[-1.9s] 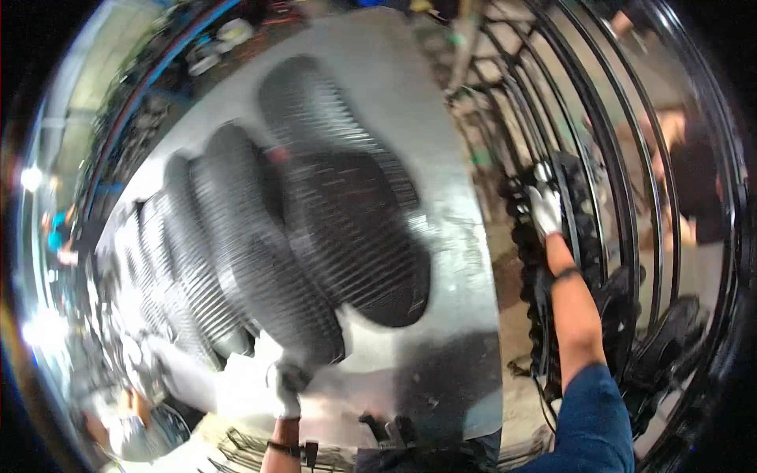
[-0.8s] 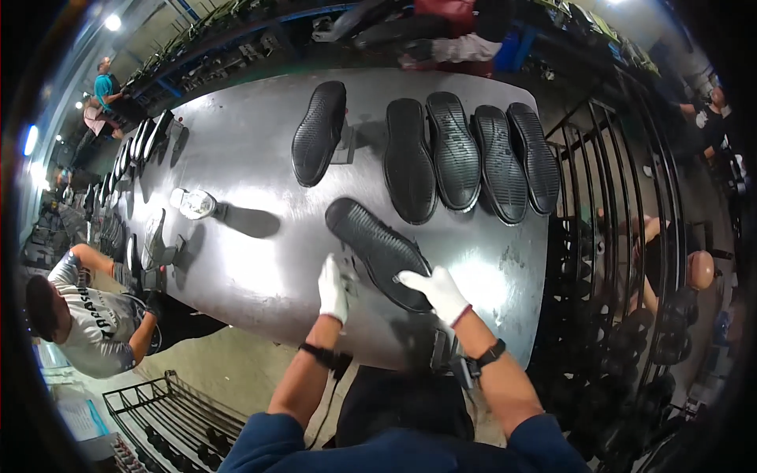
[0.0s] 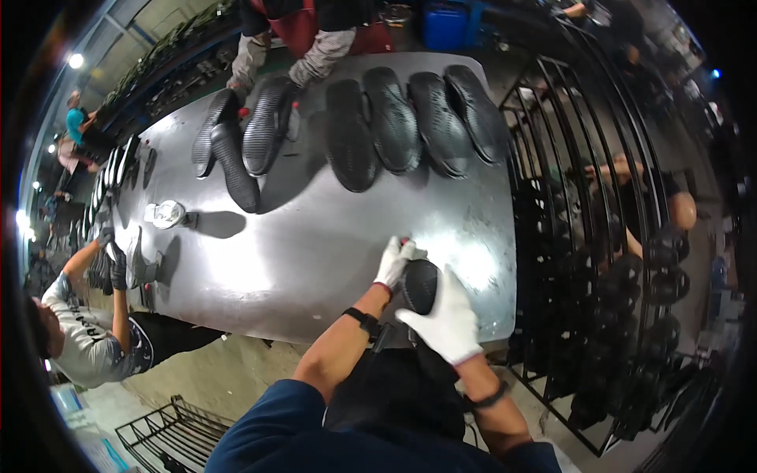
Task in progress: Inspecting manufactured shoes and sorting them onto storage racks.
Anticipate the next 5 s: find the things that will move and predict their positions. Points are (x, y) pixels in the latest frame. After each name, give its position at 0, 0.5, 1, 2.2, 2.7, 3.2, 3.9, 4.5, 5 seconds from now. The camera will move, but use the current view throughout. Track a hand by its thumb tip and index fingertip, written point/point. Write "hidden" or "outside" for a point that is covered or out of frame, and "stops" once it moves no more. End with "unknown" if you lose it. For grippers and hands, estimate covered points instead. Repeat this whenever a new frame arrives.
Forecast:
black leather shoe: (420, 287) (474, 388) (474, 273) (474, 273) (474, 273) (474, 273) (474, 273) (488, 234) (505, 243)
black leather shoe: (237, 168) (237, 168) (237, 168) (296, 161) (432, 300) (431, 299) (485, 296) (453, 261) (470, 265)
silver metal shoe last: hidden (440, 335) (435, 325) (152, 234) stops
silver metal shoe last: hidden hidden hidden hidden hidden hidden (429, 329) (365, 272) (159, 252)
left hand: (412, 242)/(410, 238) (408, 265)/(407, 248) (409, 277)/(413, 268) (307, 192)/(315, 187) (397, 247)/(398, 246) (412, 247)/(413, 240) (409, 244)/(421, 243) (344, 261)/(354, 251) (228, 232)/(230, 232)
right hand: (415, 316)/(451, 273) (471, 401)/(488, 391) (451, 347)/(460, 327) (415, 283)/(419, 268) (438, 332)/(446, 301) (410, 313)/(432, 278) (484, 338)/(528, 318) (484, 272)/(495, 273) (490, 280)/(494, 285)

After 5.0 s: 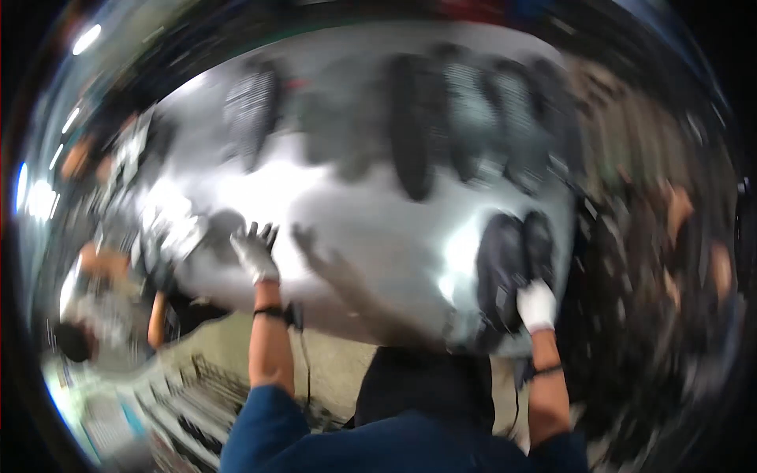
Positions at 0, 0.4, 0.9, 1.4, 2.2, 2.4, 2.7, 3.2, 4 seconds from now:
black leather shoe: (538, 248) (591, 225) hidden hidden hidden hidden hidden hidden hidden
black leather shoe: (500, 270) (567, 215) hidden hidden hidden hidden hidden hidden hidden
black leather shoe: (559, 124) (559, 124) (559, 124) (524, 194) (431, 292) (450, 345) (496, 407) (504, 277) (504, 277)
black leather shoe: (520, 128) (520, 128) (520, 128) (520, 128) (520, 128) (520, 128) (520, 128) (520, 128) (495, 138)
silver metal shoe last: hidden hidden hidden hidden hidden (467, 316) (477, 367) (463, 340) (179, 276)
left hand: (236, 231)/(238, 227) (396, 265)/(383, 238) (395, 271)/(390, 244) (436, 258)/(429, 228) (453, 245)/(446, 247) (449, 281)/(449, 264) (454, 315)/(455, 293) (436, 279)/(440, 263) (181, 267)/(189, 246)
right hand: (518, 286)/(521, 290) (578, 223)/(576, 232) (565, 165)/(557, 161) (513, 229)/(509, 218) (453, 342)/(491, 300) (441, 359)/(461, 340) (490, 418)/(502, 417) (474, 361)/(489, 338) (510, 151)/(497, 153)

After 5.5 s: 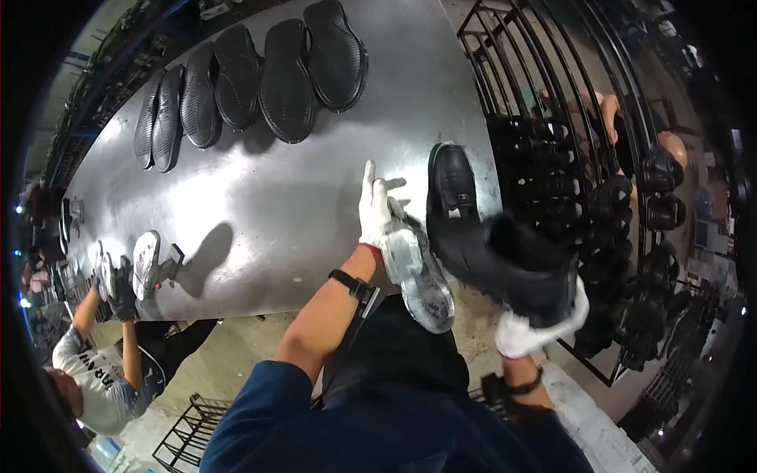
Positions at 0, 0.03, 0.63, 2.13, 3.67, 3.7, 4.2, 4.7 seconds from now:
black leather shoe: (452, 189) (452, 189) (455, 139) (590, 96) hidden hidden hidden hidden
black leather shoe: (509, 266) (496, 242) (405, 157) (567, 87) hidden hidden hidden hidden
black leather shoe: (335, 54) (335, 54) (335, 54) (335, 54) (392, 211) (388, 214) (520, 269) (457, 198)
silver metal shoe last: (418, 278) (423, 274) (421, 256) hidden (154, 257) stops
silver metal shoe last: hidden hidden hidden hidden hidden hidden (421, 269) (411, 256)
left hand: (388, 182)/(386, 170) (390, 176)/(389, 165) (419, 237)/(412, 213) (317, 208)/(326, 209) (391, 180)/(383, 175) (391, 179)/(386, 171) (380, 180)/(371, 162) (379, 182)/(393, 184)
right hand: (507, 302)/(561, 290) (510, 281)/(569, 269) (444, 168)/(458, 169) (576, 98)/(576, 104) (393, 250)/(418, 195) (394, 245)/(413, 195) (509, 285)/(540, 283) (438, 282)/(447, 257)

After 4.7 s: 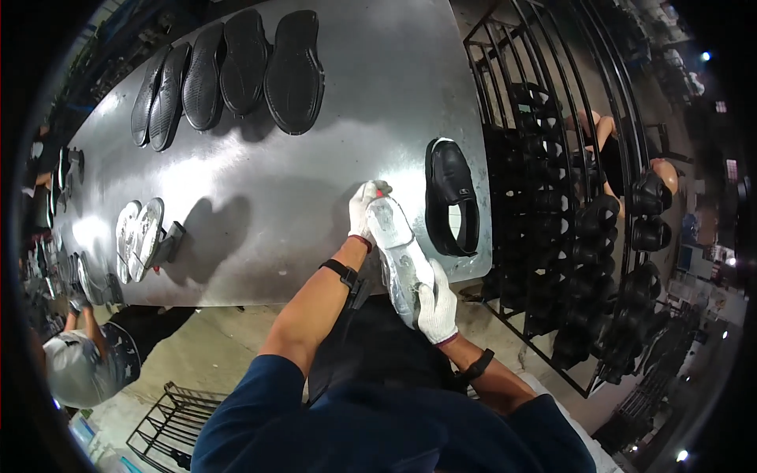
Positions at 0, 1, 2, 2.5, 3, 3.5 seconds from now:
black leather shoe: (451, 196) (451, 196) (451, 196) (451, 196) (456, 170) (462, 161)
black leather shoe: (295, 72) (331, 103) (410, 290) (455, 224) (414, 189) (434, 191)
silver metal shoe last: (400, 258) (176, 222) stops
silver metal shoe last: hidden hidden (408, 243) (399, 266) (406, 269) (324, 226)
left hand: (373, 183)/(386, 186) (234, 208)/(243, 195) (399, 222)/(388, 199) (365, 175)/(368, 167) (383, 250)/(382, 223) (314, 225)/(314, 215)
right hand: (425, 285)/(434, 261) (361, 120)/(359, 114) (409, 305)/(434, 273) (477, 264)/(524, 247) (439, 211)/(465, 199) (460, 197)/(465, 193)

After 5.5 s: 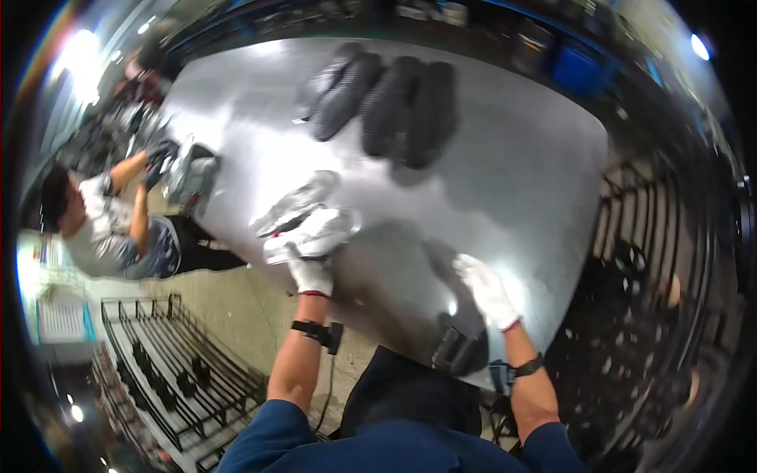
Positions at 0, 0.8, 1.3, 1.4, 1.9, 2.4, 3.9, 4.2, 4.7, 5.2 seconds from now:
black leather shoe: (347, 96) (347, 96) (347, 96) (334, 103) (342, 200) (481, 329) (464, 395) (516, 436) (520, 324) (520, 324)
silver metal shoe last: (296, 202) (207, 166) (199, 163) stops
silver metal shoe last: (313, 234) (225, 191) (206, 181) (202, 182) (204, 175) stops
silver metal shoe last: hidden hidden hidden hidden hidden hidden (484, 361) (465, 384) (458, 372) (396, 241)
left hand: (278, 249)/(297, 236) (210, 204)/(225, 195) (186, 193)/(204, 184) (184, 193)/(203, 184) (309, 205)/(312, 198) (467, 260)/(461, 257) (484, 336)/(490, 319) (480, 307)/(479, 283) (471, 308)/(476, 299) (381, 231)/(392, 225)
right hand: (469, 269)/(469, 256) (233, 156)/(230, 151) (312, 155)/(314, 148) (332, 132)/(333, 132) (346, 221)/(348, 220) (470, 367)/(478, 350) (447, 402)/(481, 396) (495, 439)/(530, 452) (476, 390)/(482, 376) (481, 292)/(479, 281)

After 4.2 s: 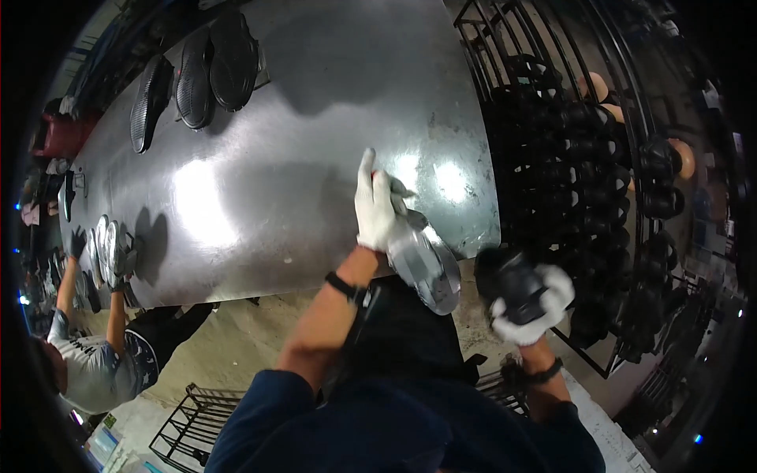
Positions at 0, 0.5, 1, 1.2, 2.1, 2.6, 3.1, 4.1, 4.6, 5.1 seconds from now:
black leather shoe: (512, 284) (443, 174) (443, 174) (443, 174) (443, 174) (443, 174) (443, 174) (443, 174) (443, 174) (425, 101)
black leather shoe: (150, 103) (150, 103) (150, 103) (150, 103) (233, 165) (393, 201) (378, 204) (409, 156) (409, 156) (408, 140)
silver metal shoe last: (423, 263) (413, 256) (269, 175) (180, 211) (131, 226) stops
silver metal shoe last: hidden hidden hidden hidden hidden hidden hidden (407, 270) (411, 267) (392, 215)
left hand: (382, 178)/(371, 160) (383, 189)/(385, 179) (253, 177)/(264, 166) (204, 201)/(209, 192) (241, 199)/(241, 186) (355, 158)/(352, 160) (373, 161)/(373, 168) (372, 178)/(377, 175) (387, 196)/(390, 192) (367, 204)/(362, 189)
right hand: (493, 299)/(540, 292) (441, 262)/(439, 245) (376, 165)/(371, 158) (393, 193)/(394, 187) (288, 177)/(288, 163) (418, 236)/(417, 201) (373, 228)/(397, 180) (446, 233)/(457, 206) (417, 236)/(442, 209) (429, 141)/(432, 139)

